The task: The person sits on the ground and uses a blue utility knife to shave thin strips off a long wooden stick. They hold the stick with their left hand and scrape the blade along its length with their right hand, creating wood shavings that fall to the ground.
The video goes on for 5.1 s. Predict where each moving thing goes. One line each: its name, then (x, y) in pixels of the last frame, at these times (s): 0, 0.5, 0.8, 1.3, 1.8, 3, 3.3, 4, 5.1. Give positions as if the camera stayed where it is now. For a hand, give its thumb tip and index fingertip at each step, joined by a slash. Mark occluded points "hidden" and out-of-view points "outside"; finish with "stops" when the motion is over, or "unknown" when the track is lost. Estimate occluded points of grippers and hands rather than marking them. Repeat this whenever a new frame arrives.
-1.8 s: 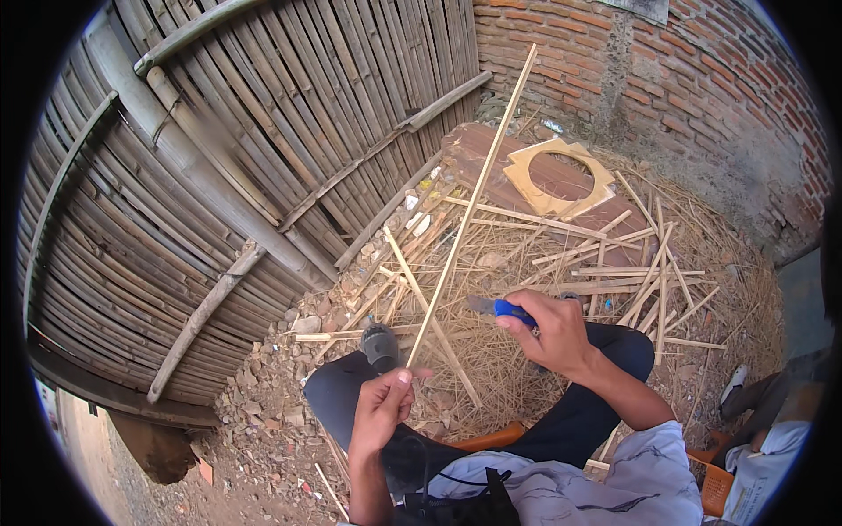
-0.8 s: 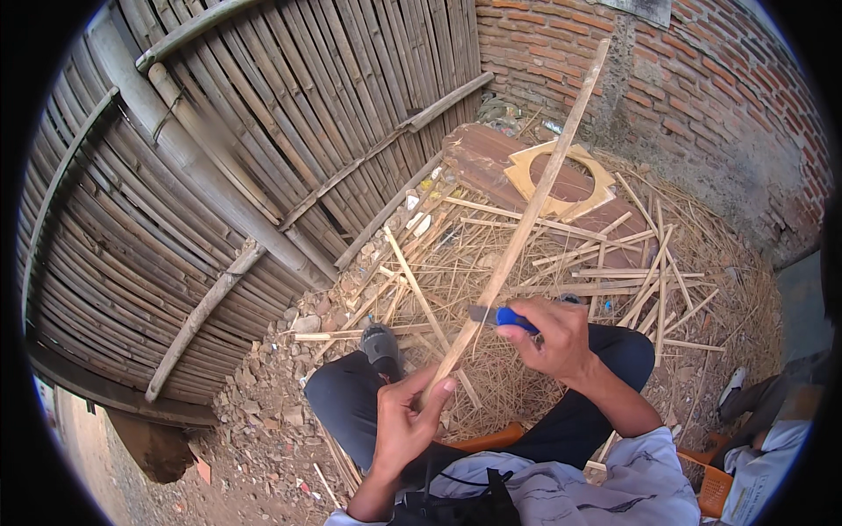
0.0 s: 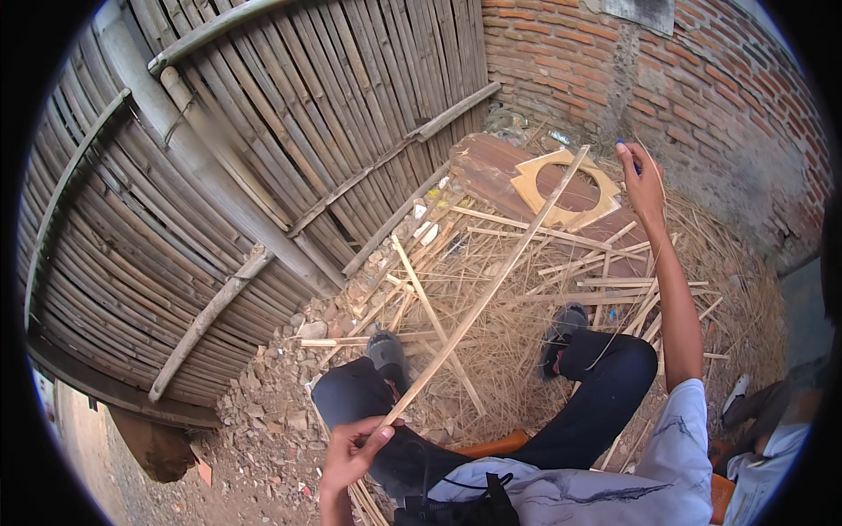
long flat wooden stick: (495, 285) (441, 228) (498, 199) (521, 211) (531, 263) (531, 228) (524, 243) (520, 223) (451, 259)
blue utility knife: (630, 156) (524, 273) (486, 332) (495, 332) (606, 204) (487, 346) (533, 274) (526, 261) (541, 278)
left hand: (391, 427)/(398, 423) (386, 382)/(415, 389) (426, 372)/(450, 374) (458, 379)/(459, 363) (434, 412)/(446, 407) (451, 387)/(458, 372) (437, 402)/(443, 387) (461, 353)/(454, 326) (395, 377)/(414, 379)
right hand: (621, 141)/(620, 145) (523, 281)/(536, 268) (480, 347)/(493, 324) (486, 346)/(499, 325) (599, 201)/(598, 205) (483, 360)/(492, 340) (524, 285)/(536, 272) (519, 275)/(530, 257) (539, 290)/(542, 272)

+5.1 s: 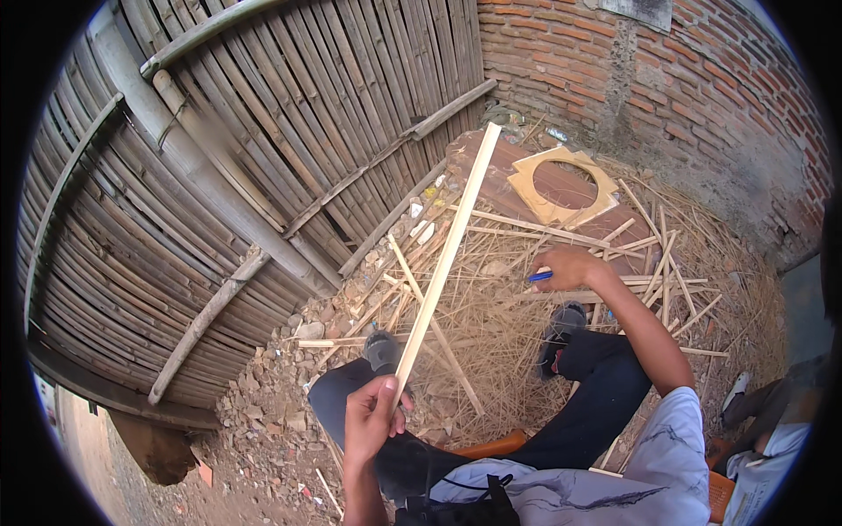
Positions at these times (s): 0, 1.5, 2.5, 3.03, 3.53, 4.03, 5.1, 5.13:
long flat wooden stick: (446, 260) (503, 209) (467, 282) (461, 234) (491, 224) (499, 217) (449, 293) (437, 291)
blue utility knife: (538, 277) (481, 314) (583, 196) (538, 276) (490, 306) (484, 309) (595, 197) (590, 197)
left hand: (390, 380)/(410, 382) (449, 355)/(458, 348) (402, 403)/(414, 403) (412, 367)/(425, 370) (435, 363)/(444, 359) (448, 358)/(453, 351) (387, 405)/(394, 409) (375, 400)/(381, 403)
right hand: (537, 290)/(539, 272) (479, 329)/(487, 305) (576, 195)/(577, 199) (535, 274)/(537, 263) (488, 317)/(495, 297) (483, 324)/(492, 301) (584, 191)/(589, 195) (582, 193)/(587, 196)

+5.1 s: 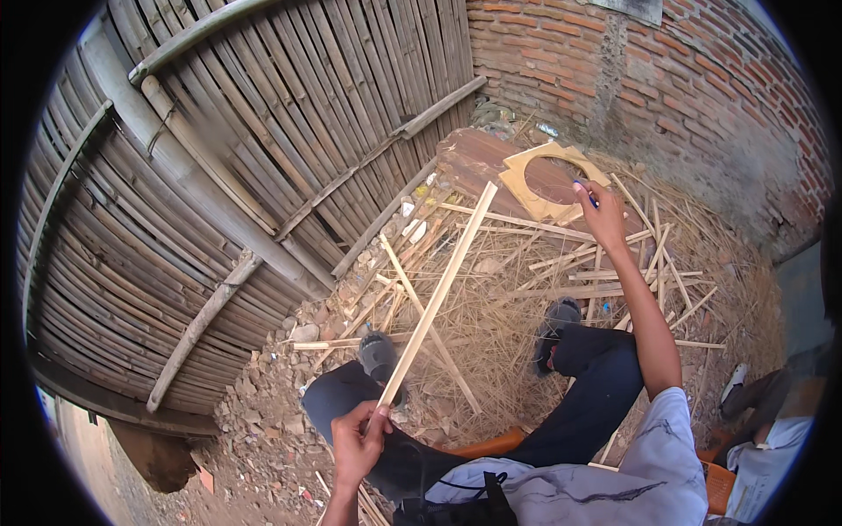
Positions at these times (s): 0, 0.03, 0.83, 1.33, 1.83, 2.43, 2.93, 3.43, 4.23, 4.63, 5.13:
long flat wooden stick: (441, 292) (429, 291) (374, 247) (462, 259) (499, 253) (536, 198) (493, 191) (494, 194) (513, 207) (512, 208) (543, 212)
blue utility knife: (587, 192) (582, 192) (533, 230) (582, 206) (624, 192) (530, 262) (486, 319) (482, 322) (557, 215) (553, 223) (554, 233)
left hand: (383, 406)/(390, 410) (370, 402)/(377, 404) (348, 262)/(353, 249) (483, 309)/(480, 284) (354, 366)/(319, 346) (441, 354)/(436, 358) (464, 349)/(456, 347) (461, 348)/(461, 342) (439, 383)/(440, 387) (435, 387)/(431, 398) (434, 392)/(422, 399)
right hand: (575, 186)/(581, 190) (573, 188)/(579, 192) (519, 233)/(524, 207) (565, 192)/(550, 203) (613, 175)/(599, 181) (526, 268)/(534, 256) (484, 336)/(492, 310) (482, 339)/(492, 313) (549, 221)/(556, 213) (542, 232)/(547, 223) (523, 250)/(519, 247)

